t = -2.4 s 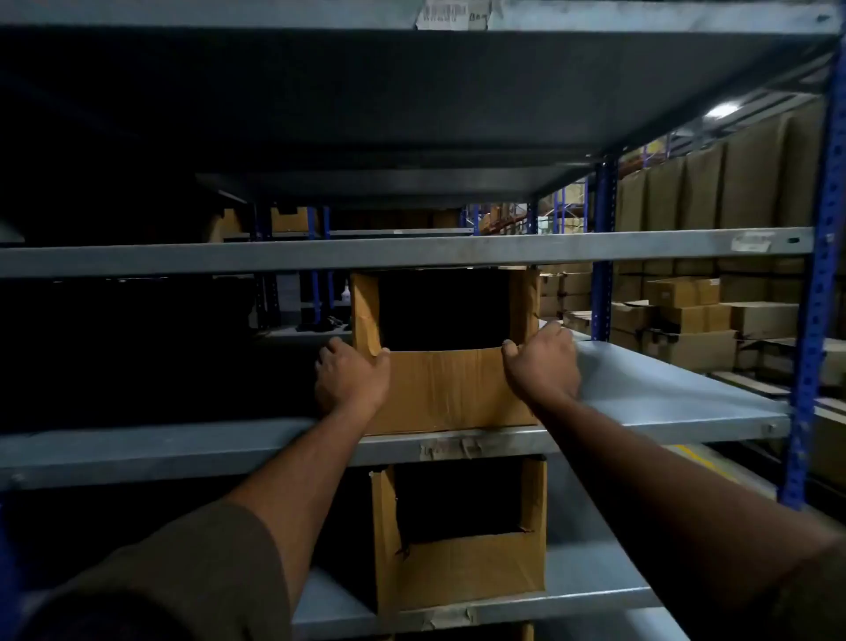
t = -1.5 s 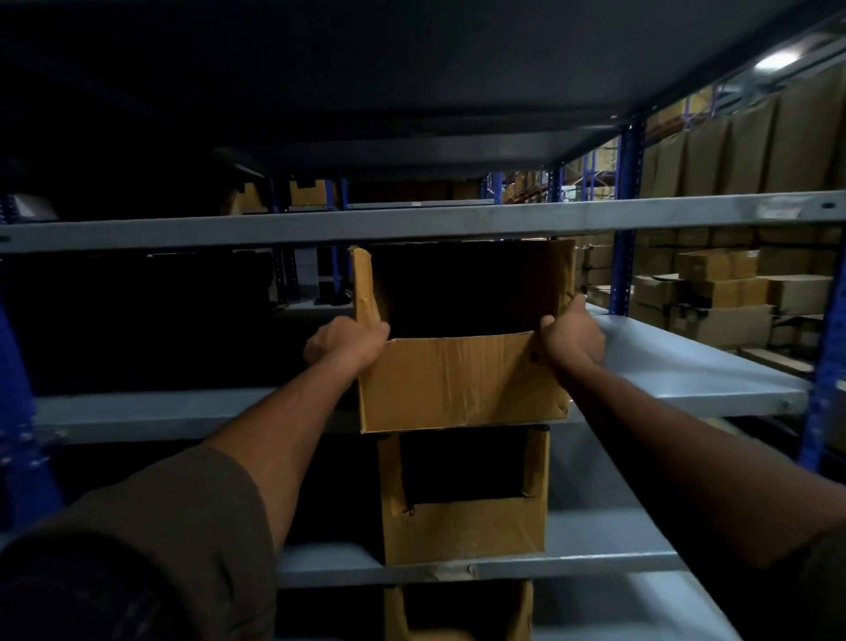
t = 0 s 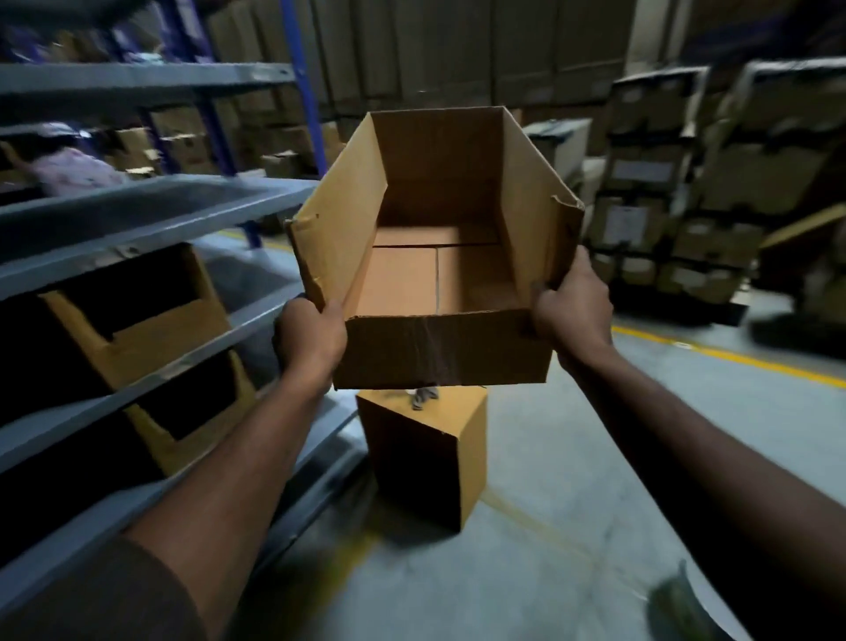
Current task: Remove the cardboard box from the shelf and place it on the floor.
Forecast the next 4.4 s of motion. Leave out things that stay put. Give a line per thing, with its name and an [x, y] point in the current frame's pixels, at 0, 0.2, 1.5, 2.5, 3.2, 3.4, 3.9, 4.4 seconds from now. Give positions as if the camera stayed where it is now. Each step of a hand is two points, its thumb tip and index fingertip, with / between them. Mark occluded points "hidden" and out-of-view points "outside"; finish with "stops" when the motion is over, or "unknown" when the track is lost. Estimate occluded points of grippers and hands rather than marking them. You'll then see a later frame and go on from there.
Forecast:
open-front cardboard box: [439, 264] [511, 284] [574, 537] [571, 529] [571, 529] [571, 529] [571, 529] hidden
left hand: [330, 296]/[336, 316] [410, 324]/[416, 337] [510, 549]/[503, 551] [498, 564]/[500, 568] [426, 417]/[422, 430] [405, 391]/[404, 403] [395, 379]/[397, 386] [420, 391]/[419, 393]
right hand: [540, 281]/[559, 257] [616, 319]/[620, 303] [610, 625]/[619, 621] [562, 599]/[561, 610] [471, 407]/[467, 430] [444, 378]/[441, 400] [417, 350]/[417, 355] [399, 354]/[412, 340]

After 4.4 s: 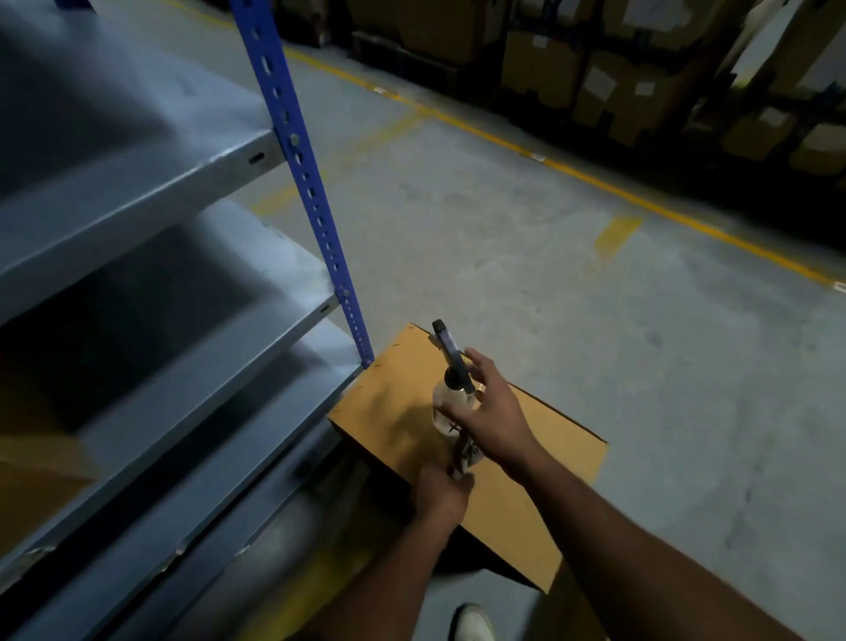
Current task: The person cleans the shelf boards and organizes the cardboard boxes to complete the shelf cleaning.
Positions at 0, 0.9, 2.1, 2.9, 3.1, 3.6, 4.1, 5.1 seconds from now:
clear spray bottle with black trigger: [452, 400] [512, 337] [599, 311] [606, 423] [608, 439] [639, 442] [609, 421] [388, 281]
gray cloth: [464, 453] [430, 347] [410, 208] [358, 122] [365, 124] [400, 124] [394, 113] [85, 134]
left hand: [472, 473]/[467, 466] [456, 335]/[434, 310] [354, 26]/[422, 135] outside/[359, 51] outside/[372, 12] outside/[409, 13] outside/[403, 7] outside
right hand: [433, 401]/[465, 348] [511, 257]/[514, 228] outside outside/[467, 84] [545, 54]/[490, 125] [645, 164]/[596, 200] [581, 150]/[534, 200] outside

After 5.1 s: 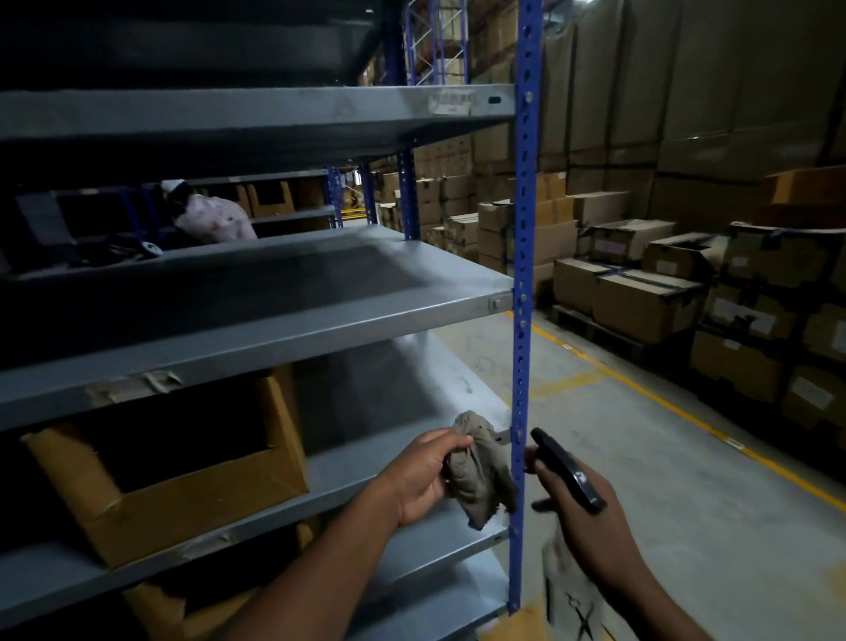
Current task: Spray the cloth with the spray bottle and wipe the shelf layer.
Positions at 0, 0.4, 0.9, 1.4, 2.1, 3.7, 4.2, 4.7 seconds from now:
clear spray bottle with black trigger: [571, 562] [487, 458] [467, 394] [475, 395] [467, 398] stops
gray cloth: [478, 468] [403, 442] [395, 404] [424, 374] [436, 333] [444, 268] [429, 268] [341, 273]
left hand: [472, 444]/[480, 443] [395, 418]/[405, 417] [389, 382]/[398, 383] [419, 357]/[433, 358] [447, 271]/[424, 274] [376, 294]/[362, 277] [375, 292]/[360, 277] [362, 278]/[343, 261]
right hand: [537, 462]/[525, 456] [485, 364]/[489, 387] [449, 333]/[461, 335] [451, 363]/[469, 349] [447, 304]/[421, 311] [440, 280]/[447, 275] [424, 280]/[426, 275] [351, 281]/[347, 270]

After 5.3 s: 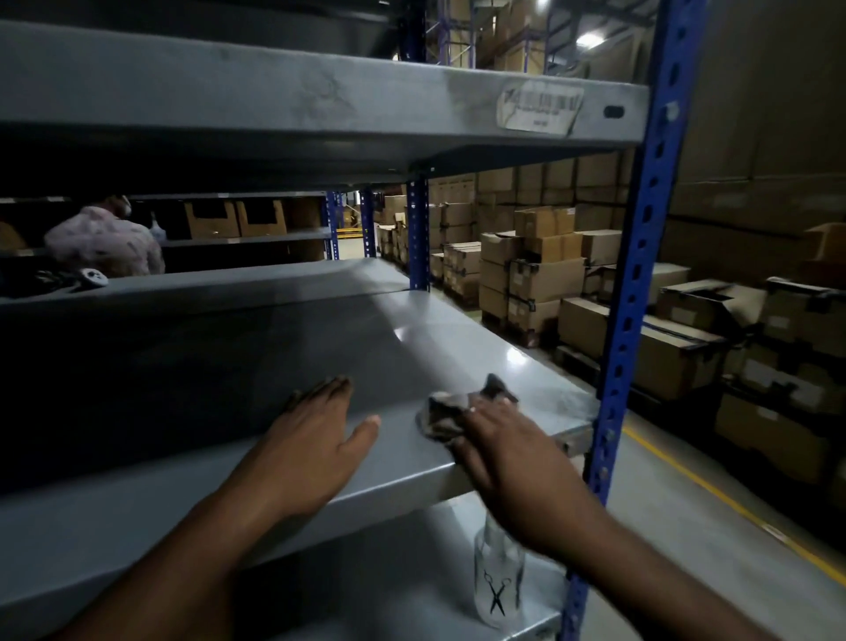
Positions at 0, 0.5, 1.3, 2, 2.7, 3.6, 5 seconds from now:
gray cloth: [460, 410] [520, 411] [606, 377] [606, 414] [332, 409] [242, 446] [273, 476]
left hand: [381, 410]/[352, 369] [446, 426]/[426, 377] [455, 437]/[434, 376] [459, 431]/[438, 381] [329, 424]/[313, 403] [212, 428]/[214, 415] [251, 444]/[233, 418]
right hand: [454, 435]/[450, 424] [519, 471]/[514, 429] [596, 400]/[581, 369] [608, 467]/[585, 424] [337, 428]/[334, 407] [271, 450]/[246, 433] [265, 502]/[288, 481]

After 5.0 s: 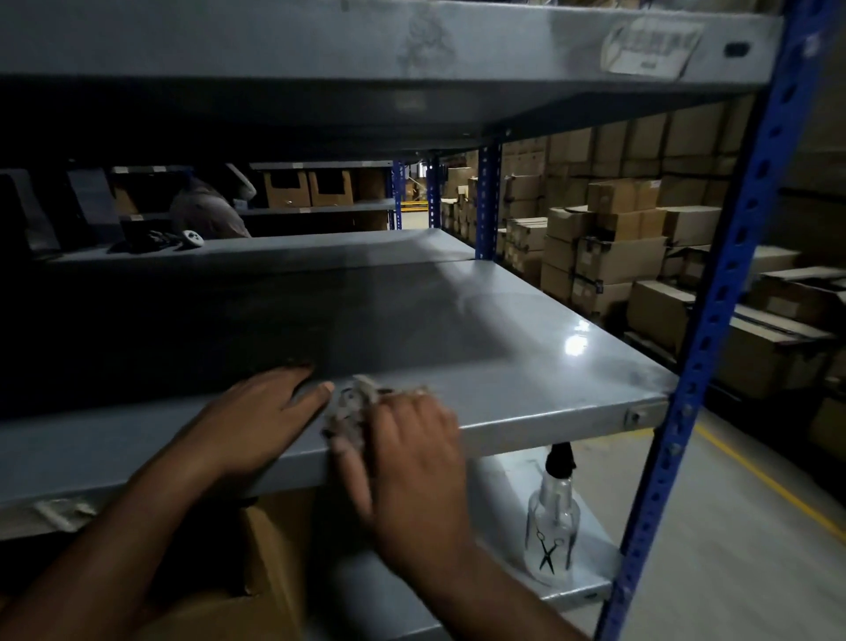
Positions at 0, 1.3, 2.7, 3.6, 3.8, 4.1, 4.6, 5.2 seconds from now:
gray cloth: [357, 408] [352, 353] [211, 350] [279, 403] [426, 385] [429, 385] [404, 382] [322, 376]
left hand: [337, 381]/[318, 360] [311, 386]/[306, 372] [223, 359]/[238, 390] [244, 428]/[238, 426] [242, 427]/[236, 420] [242, 428]/[239, 422] [219, 460]/[198, 396] [44, 446]/[42, 405]
right hand: [351, 428]/[368, 416] [338, 368]/[347, 358] [232, 381]/[232, 367] [276, 443]/[291, 435] [449, 403]/[453, 405] [445, 405]/[447, 420] [391, 392]/[413, 399] [283, 395]/[325, 392]

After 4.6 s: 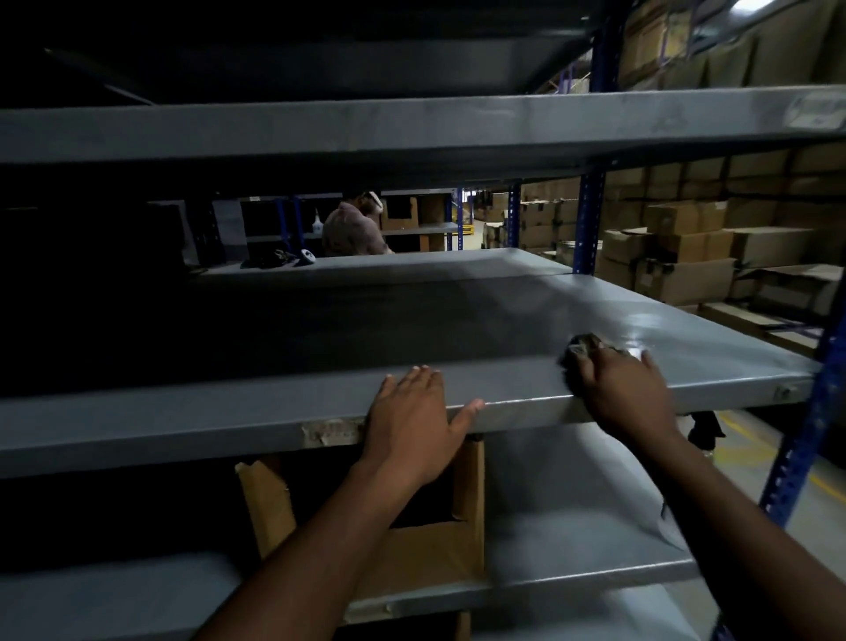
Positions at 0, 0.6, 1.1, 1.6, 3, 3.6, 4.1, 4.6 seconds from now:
gray cloth: [582, 357] [509, 352] [396, 355] [392, 342] [308, 342] [518, 366] [439, 358] [285, 363]
left hand: [480, 397]/[437, 358] [363, 381]/[323, 363] [342, 380]/[321, 363] [352, 365]/[335, 365] [286, 373]/[283, 364] [295, 379]/[289, 361] [288, 385]/[283, 364] [279, 389]/[269, 364]
right hand: [580, 361]/[581, 373] [486, 364]/[502, 367] [399, 372]/[397, 357] [382, 353]/[381, 343] [307, 363]/[311, 358] [535, 378]/[540, 393] [444, 379]/[449, 375] [281, 378]/[296, 380]

